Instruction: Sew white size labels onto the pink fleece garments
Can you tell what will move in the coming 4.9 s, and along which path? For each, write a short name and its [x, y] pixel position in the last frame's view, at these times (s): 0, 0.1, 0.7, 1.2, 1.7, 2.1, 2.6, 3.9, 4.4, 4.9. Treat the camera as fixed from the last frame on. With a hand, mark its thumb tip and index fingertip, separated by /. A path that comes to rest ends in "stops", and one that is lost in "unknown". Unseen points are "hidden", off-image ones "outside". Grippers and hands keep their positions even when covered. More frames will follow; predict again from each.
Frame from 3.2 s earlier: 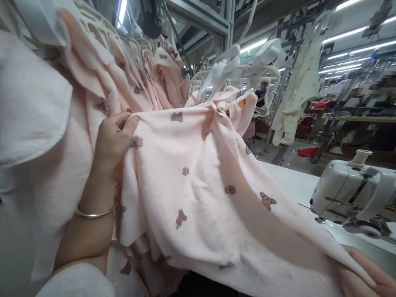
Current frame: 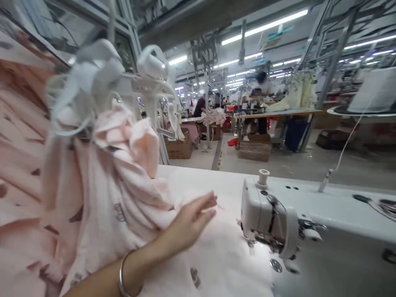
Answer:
pink fleece garment: hidden [171, 249] [171, 249] [171, 249] [171, 249] [171, 249] [179, 237] [184, 245] stops
white size label: hidden hidden hidden outside outside outside [241, 264] [259, 279] [259, 281] [262, 283]
left hand: [212, 210]/[214, 193] [192, 181]/[194, 169] [183, 147]/[184, 149] outside outside outside [238, 257]/[236, 260] [253, 270]/[249, 274] [250, 270]/[249, 274] outside/[258, 287]

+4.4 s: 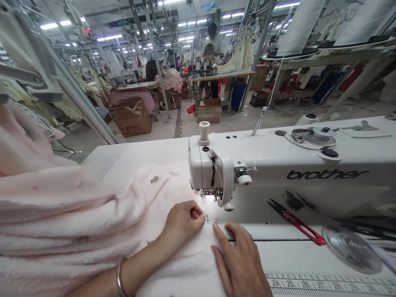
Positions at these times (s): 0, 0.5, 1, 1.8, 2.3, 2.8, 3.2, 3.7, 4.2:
pink fleece garment: [139, 224] [137, 226] [138, 225] [139, 222] [138, 214] [137, 211] [138, 211] [137, 206] [134, 206]
white size label: [210, 220] [211, 222] [210, 220] [211, 221] [204, 209] [200, 205] [200, 204] [201, 201] [203, 202]
left hand: [203, 216]/[202, 219] [198, 248]/[208, 228] [196, 247]/[210, 227] [195, 248]/[210, 228] [190, 233]/[204, 215] [189, 227]/[203, 210] [190, 225]/[203, 208] [190, 217]/[202, 206] [189, 215]/[203, 203]
right hand: [216, 247]/[215, 226] [214, 248]/[216, 225] [216, 249]/[215, 226] [230, 214]/[221, 209] [237, 227]/[211, 208] [233, 227]/[206, 205] [236, 229]/[207, 207] [230, 227]/[208, 207] [231, 231]/[208, 212]

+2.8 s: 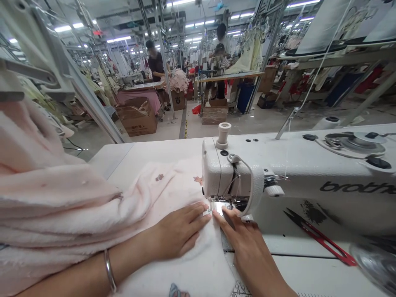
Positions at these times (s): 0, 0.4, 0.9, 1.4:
left hand: [198, 235]/[213, 218] [199, 234]/[213, 216] [199, 224]/[213, 213] [199, 222]/[213, 210]

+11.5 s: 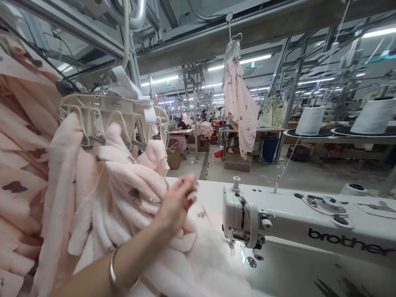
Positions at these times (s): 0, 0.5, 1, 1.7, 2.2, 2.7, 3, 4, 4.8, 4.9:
pink fleece garment: [155, 247] [155, 247] [155, 247] [169, 235] [174, 237] [178, 246] stops
white size label: hidden hidden [235, 282] [224, 264] [221, 259] [233, 276] stops
left hand: [194, 180]/[194, 184] outside/[237, 282] [240, 276]/[226, 274] [221, 263]/[221, 267] [220, 254]/[221, 256] [232, 269]/[229, 273] [230, 269]/[228, 274] [226, 269]/[227, 266] outside/[238, 285] outside/[238, 286]

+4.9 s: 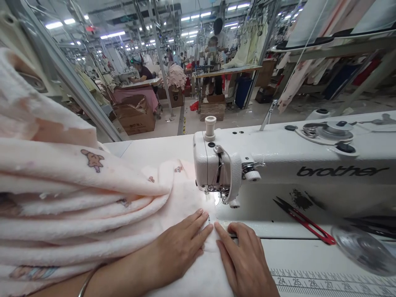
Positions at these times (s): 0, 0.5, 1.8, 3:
pink fleece garment: [142, 221] [142, 221] [143, 203] [141, 200]
white size label: [210, 219] [210, 220] [203, 200] [206, 196]
left hand: [201, 248]/[213, 227] [201, 249]/[214, 226] [192, 223]/[205, 208] [193, 212]/[204, 199]

